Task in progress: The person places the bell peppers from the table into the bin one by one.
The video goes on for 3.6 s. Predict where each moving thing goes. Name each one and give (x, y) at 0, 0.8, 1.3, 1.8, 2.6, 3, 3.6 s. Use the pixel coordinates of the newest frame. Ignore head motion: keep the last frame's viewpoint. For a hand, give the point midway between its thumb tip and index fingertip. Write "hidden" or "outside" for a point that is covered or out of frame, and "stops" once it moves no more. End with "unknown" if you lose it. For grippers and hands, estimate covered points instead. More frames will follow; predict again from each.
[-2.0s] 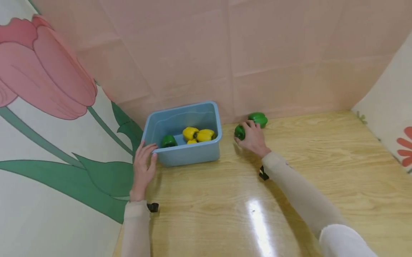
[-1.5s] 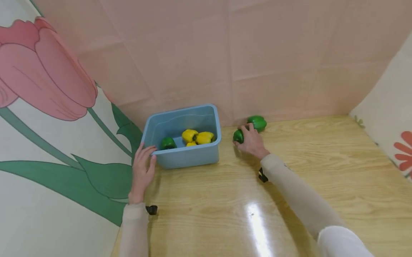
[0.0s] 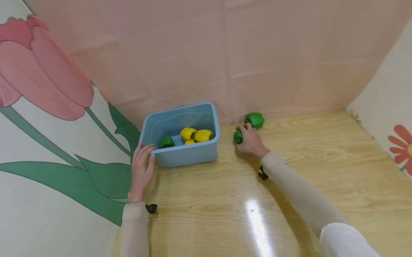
green bell pepper: (239, 136) (240, 129) (240, 126) (239, 125) (235, 120) (234, 117) (228, 115)
right hand: (244, 137) (245, 130) (244, 127) (244, 125) (240, 120) (238, 117) (231, 114)

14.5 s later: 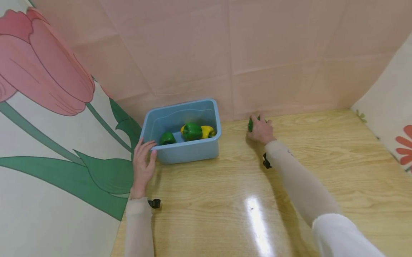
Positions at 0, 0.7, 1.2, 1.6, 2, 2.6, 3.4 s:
green bell pepper: (252, 124) (252, 126) (251, 124) (250, 119) (248, 116) (244, 111) (237, 104)
right hand: (258, 125) (257, 127) (255, 123) (254, 119) (251, 117) (248, 112) (240, 106)

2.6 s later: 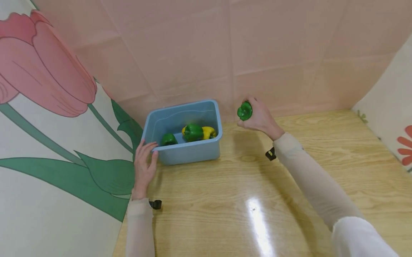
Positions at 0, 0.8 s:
green bell pepper: (245, 111) (238, 105)
right hand: (249, 113) (241, 107)

